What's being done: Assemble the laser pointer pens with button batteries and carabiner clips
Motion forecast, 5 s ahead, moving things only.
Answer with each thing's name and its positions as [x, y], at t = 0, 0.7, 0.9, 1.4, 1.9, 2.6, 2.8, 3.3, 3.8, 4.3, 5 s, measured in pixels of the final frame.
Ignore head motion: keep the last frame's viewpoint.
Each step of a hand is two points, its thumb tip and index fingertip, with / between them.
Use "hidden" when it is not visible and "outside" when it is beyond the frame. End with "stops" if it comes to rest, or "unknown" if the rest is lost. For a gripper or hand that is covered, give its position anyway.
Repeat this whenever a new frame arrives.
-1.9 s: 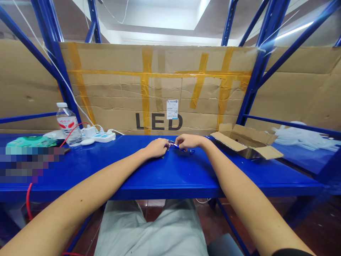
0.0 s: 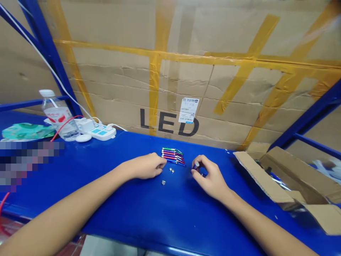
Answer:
blue laser pointer barrel: [196, 166] [195, 158] [183, 159] [181, 162] [188, 158] [192, 157] [191, 157] [192, 153] [184, 150] [181, 157] [179, 158]
left hand: [159, 169]/[159, 173] [166, 163]/[167, 166] [172, 160]/[173, 161] [175, 170]/[181, 169] [159, 151]/[162, 149] [164, 132]/[168, 135] [164, 132]/[167, 134] [165, 133]/[170, 136] [164, 154]/[166, 155] [168, 168]/[171, 172] [176, 158]/[179, 158]
right hand: [193, 171]/[196, 170] [190, 164]/[192, 162] [180, 170]/[181, 165] [179, 173]/[179, 170] [186, 166]/[188, 164] [190, 158]/[191, 159] [189, 159]/[191, 160] [190, 156]/[192, 157] [181, 157]/[183, 155] [178, 169]/[179, 165] [176, 171]/[176, 166]

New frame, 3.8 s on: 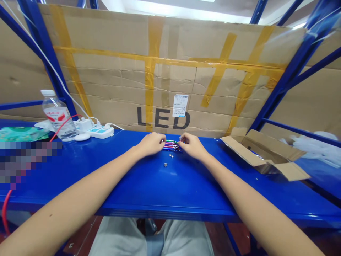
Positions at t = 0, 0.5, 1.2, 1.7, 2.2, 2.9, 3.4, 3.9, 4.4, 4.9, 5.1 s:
blue laser pointer barrel: [181, 141] [178, 148] stops
silver button battery: [172, 156] [172, 156] [172, 156] [172, 156] [173, 155] [176, 147] hidden hidden hidden hidden hidden
silver button battery: [166, 164] [166, 164] [166, 164] [166, 164] [166, 164] [166, 164] [167, 164] [170, 143] [171, 144] hidden hidden
left hand: [164, 142]/[166, 144] [169, 155]/[172, 158] [175, 143]/[178, 143] [173, 148]/[176, 149] [171, 157]/[171, 159] [176, 148]/[179, 149] [167, 164]/[165, 163] [170, 145]/[170, 146] [171, 148]/[171, 149] stops
right hand: [179, 143]/[180, 142] [177, 153]/[178, 150] [176, 154]/[175, 151] [177, 153]/[176, 150] [177, 154]/[177, 151] [176, 153]/[178, 151] [177, 155]/[177, 151] [177, 153]/[175, 152] [176, 148]/[170, 147] [177, 149]/[176, 150] [177, 147]/[176, 150]

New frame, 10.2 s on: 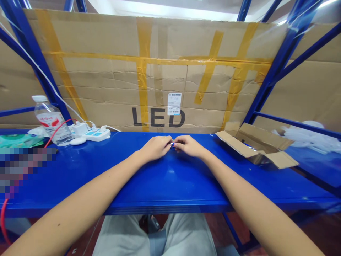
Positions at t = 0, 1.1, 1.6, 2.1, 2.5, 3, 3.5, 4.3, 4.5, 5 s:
blue laser pointer barrel: [173, 143] [174, 144] [173, 145] [172, 143] [172, 144] [164, 134] [166, 135] [166, 136] [166, 138] [171, 142]
blue end cap with carabiner clip: hidden hidden hidden [195, 154] [195, 154] [189, 148] [183, 141] [173, 137] [174, 140] [177, 142]
left hand: [170, 145]/[171, 146] [174, 154]/[176, 138] [175, 156]/[176, 136] [178, 151]/[169, 140] [178, 153]/[168, 141] [174, 138]/[169, 133] [174, 136]/[172, 139] [173, 136]/[168, 141] [171, 137]/[168, 142] [170, 139]/[169, 140]
right hand: [174, 145]/[174, 148] [170, 139]/[174, 140] [168, 141]/[173, 142] [188, 137]/[193, 143] [187, 153]/[198, 156] [189, 155]/[194, 157] [181, 145]/[185, 147] [173, 137]/[174, 137] [174, 140]/[174, 140] [180, 142]/[176, 145]

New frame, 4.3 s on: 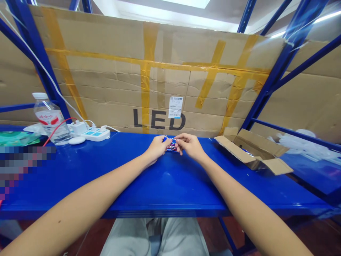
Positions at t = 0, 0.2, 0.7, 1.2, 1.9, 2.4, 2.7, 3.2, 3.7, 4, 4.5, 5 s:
blue laser pointer barrel: [167, 139] [167, 141] [171, 144] [172, 145] [170, 141] [171, 143] [175, 144] [178, 140] [177, 138] [178, 139] stops
left hand: [174, 139]/[168, 144] [172, 140]/[169, 145] [170, 142]/[170, 143] [171, 150]/[173, 148] [169, 143]/[168, 141] [172, 146]/[173, 142] [170, 136]/[173, 133] [157, 124]/[169, 131] [160, 128]/[171, 136] [158, 127]/[171, 135] [157, 127]/[169, 135] [159, 130]/[170, 138]
right hand: [174, 140]/[174, 140] [174, 144]/[174, 144] [180, 145]/[176, 148] [182, 148]/[175, 148] [182, 141]/[180, 142] [175, 146]/[174, 150] [174, 145]/[175, 146] [179, 138]/[177, 142] [180, 137]/[175, 138] [179, 140]/[174, 139] stops

